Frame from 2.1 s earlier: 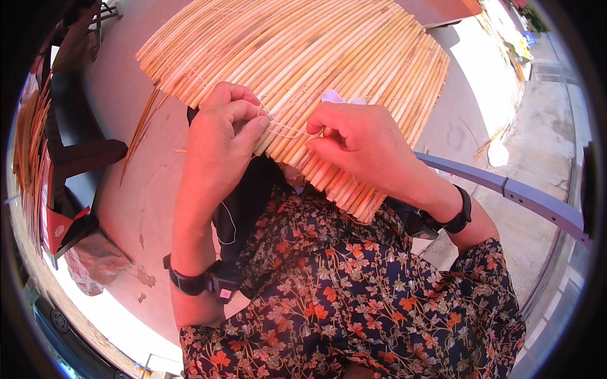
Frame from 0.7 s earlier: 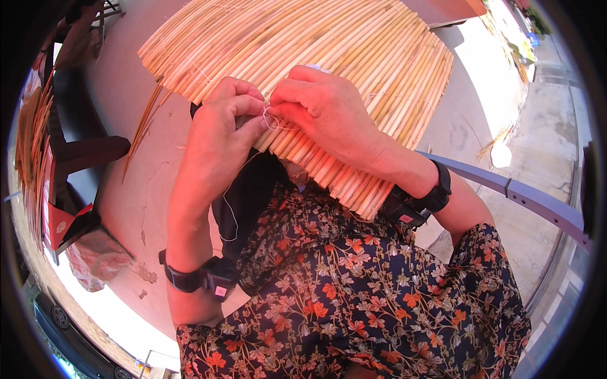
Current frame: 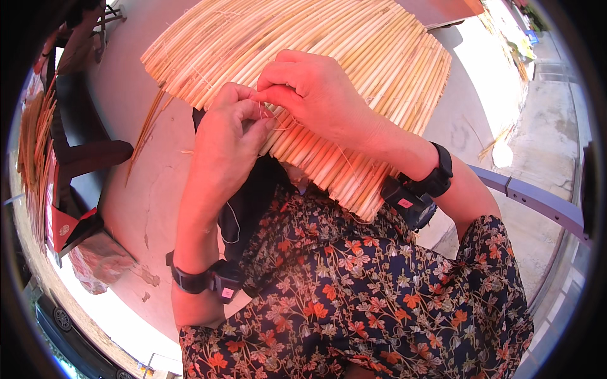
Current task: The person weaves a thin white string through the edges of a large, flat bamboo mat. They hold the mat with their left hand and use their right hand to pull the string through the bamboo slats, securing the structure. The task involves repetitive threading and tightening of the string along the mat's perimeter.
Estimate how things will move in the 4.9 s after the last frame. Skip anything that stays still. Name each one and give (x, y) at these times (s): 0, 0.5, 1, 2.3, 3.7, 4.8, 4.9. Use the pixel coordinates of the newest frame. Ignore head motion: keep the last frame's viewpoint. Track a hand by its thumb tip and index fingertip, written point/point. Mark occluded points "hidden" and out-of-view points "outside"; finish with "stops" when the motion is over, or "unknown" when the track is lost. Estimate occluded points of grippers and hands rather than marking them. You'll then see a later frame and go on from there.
flat bamboo mat: (313, 47) (312, 63) stops
left hand: (270, 119)/(263, 119) (268, 118)/(260, 120) (266, 118)/(259, 120) (266, 118)/(263, 121) (253, 120)/(260, 118) (260, 119)/(262, 119) (261, 119)/(262, 118)
right hand: (268, 95)/(267, 90) (295, 111)/(289, 105) (296, 128)/(291, 126) (297, 125)/(279, 119) (297, 132)/(272, 119) (277, 118)/(273, 113) (275, 118)/(275, 113)

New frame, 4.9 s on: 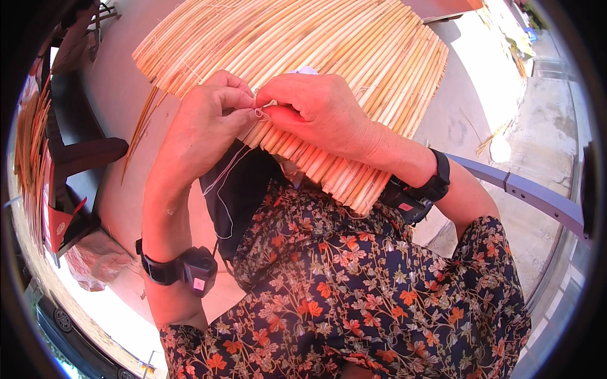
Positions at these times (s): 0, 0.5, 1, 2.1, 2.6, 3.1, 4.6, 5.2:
left hand: (253, 113)/(254, 111) (253, 114)/(254, 112) (252, 114)/(250, 114) (244, 114)/(246, 98) (247, 117)/(246, 110) (245, 118)/(242, 113) (240, 122)/(238, 115) (239, 124)/(236, 119)
right hand: (267, 111)/(267, 106) (267, 115)/(272, 109) (266, 113)/(272, 109) (274, 106)/(272, 105) (278, 103)/(273, 96) (290, 94)/(286, 89) (296, 94)/(293, 87) (297, 90)/(298, 84)

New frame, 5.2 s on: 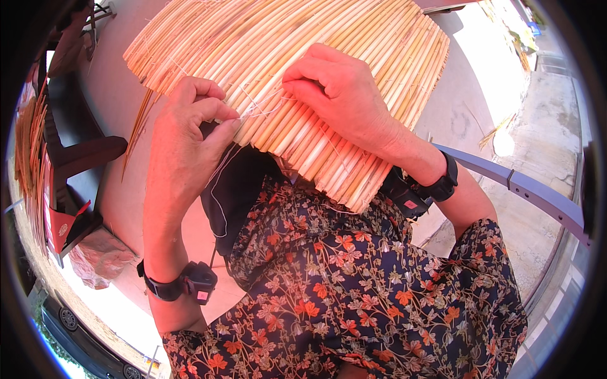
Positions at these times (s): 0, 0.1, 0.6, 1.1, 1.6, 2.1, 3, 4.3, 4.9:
thin white string: (258, 108) (258, 108) (258, 108) (259, 108) (265, 106) (260, 107) (259, 109) (260, 99) (288, 82)
left hand: (231, 122)/(228, 116) (231, 123)/(228, 117) (229, 125)/(225, 120) (231, 122)/(228, 98) (246, 111)/(244, 96) (230, 105)/(227, 104) (231, 121)/(224, 114) (217, 113)/(210, 112) (259, 149)/(270, 134)
right hand: (291, 85)/(291, 78) (291, 85)/(291, 78) (294, 81)/(294, 77) (294, 82)/(294, 78) (292, 84)/(292, 79) (297, 83)/(300, 80) (300, 70)/(301, 71) (297, 69)/(293, 76) (393, 92)/(396, 74)

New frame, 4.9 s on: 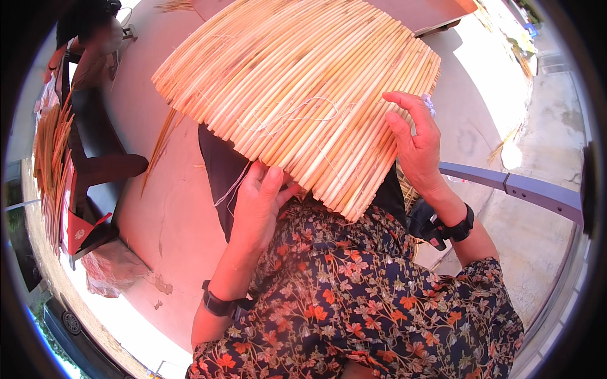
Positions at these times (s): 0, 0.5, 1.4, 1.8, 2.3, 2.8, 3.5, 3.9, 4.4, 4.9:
flat bamboo mat: (302, 83) (312, 70) outside (307, 7) (305, 83) (294, 96) (294, 86) (294, 89) (289, 96) (282, 97)
thin white string: (299, 112) (299, 112) (299, 112) (299, 112) (299, 112) (299, 112) (300, 112) (244, 122) stops
left hand: (273, 167)/(283, 156) (241, 129)/(263, 127) (72, 98)/(96, 77) (243, 112)/(236, 84) (287, 180)/(281, 146) (278, 203)/(262, 184) (279, 151)/(275, 140) (193, 87)/(189, 85) (291, 191)/(294, 185) (280, 154)/(292, 159)
right hand: (389, 114)/(390, 98) (357, 144)/(361, 127) (337, 136)/(336, 106) (370, 42)/(323, 25) (362, 123)/(329, 122) (338, 180)/(333, 164) (312, 153)/(313, 147) (310, 153)/(315, 148) (310, 153)/(314, 147) (314, 146)/(316, 142)

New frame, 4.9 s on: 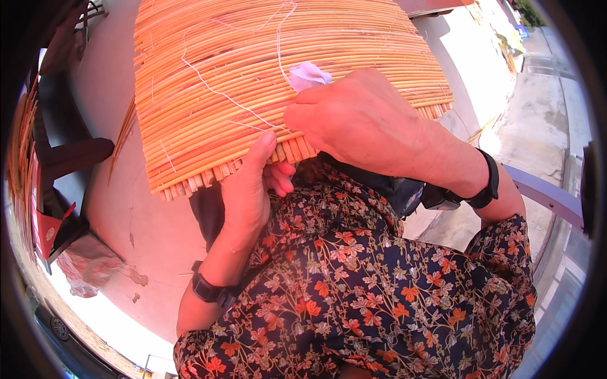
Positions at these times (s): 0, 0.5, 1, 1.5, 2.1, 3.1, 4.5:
flat bamboo mat: (273, 66) (278, 66) (280, 61) outside hidden hidden hidden
thin white string: (223, 95) (234, 95) (225, 93) outside outside hidden hidden
left hand: (265, 133)/(277, 140) (273, 128)/(289, 134) (298, 200)/(286, 173) (242, 64)/(232, 26) unknown
right hand: (311, 126)/(314, 122) (314, 127)/(316, 119) (310, 131)/(311, 119) outside/(302, 1) unknown

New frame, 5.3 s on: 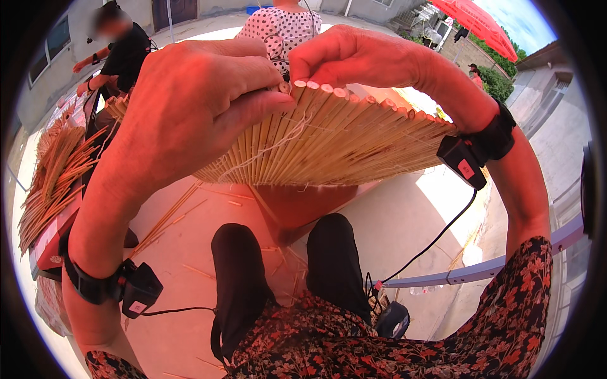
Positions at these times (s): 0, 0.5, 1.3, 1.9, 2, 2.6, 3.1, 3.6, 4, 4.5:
flat bamboo mat: (313, 144) (273, 253) (269, 268) (264, 269) (264, 269) (259, 271) (267, 260) (304, 192) stops
thin white string: (283, 142) (262, 246) (244, 261) (242, 261) (243, 258) (238, 259) (257, 249) (259, 199) (265, 187) (258, 192)
metal sewing needle: hidden hidden (306, 305) (280, 325) (281, 325) (277, 324) (294, 282) hidden hidden hidden
left hand: (267, 102)/(264, 87) (265, 310)/(271, 298) (237, 324)/(250, 319) (235, 331)/(248, 325) (234, 330)/(248, 325) (232, 331)/(244, 325) (278, 316)/(253, 279) (263, 183)/(239, 153) (262, 171)/(243, 142) (260, 172)/(244, 143)
right hand: (304, 91)/(303, 102) (327, 285)/(332, 278) (327, 285)/(326, 287) (318, 315)/(303, 315) (320, 315)/(306, 314) (313, 307)/(303, 312) (314, 263)/(305, 269) (301, 134)/(297, 145) (294, 134)/(289, 147) (295, 140)/(293, 151)

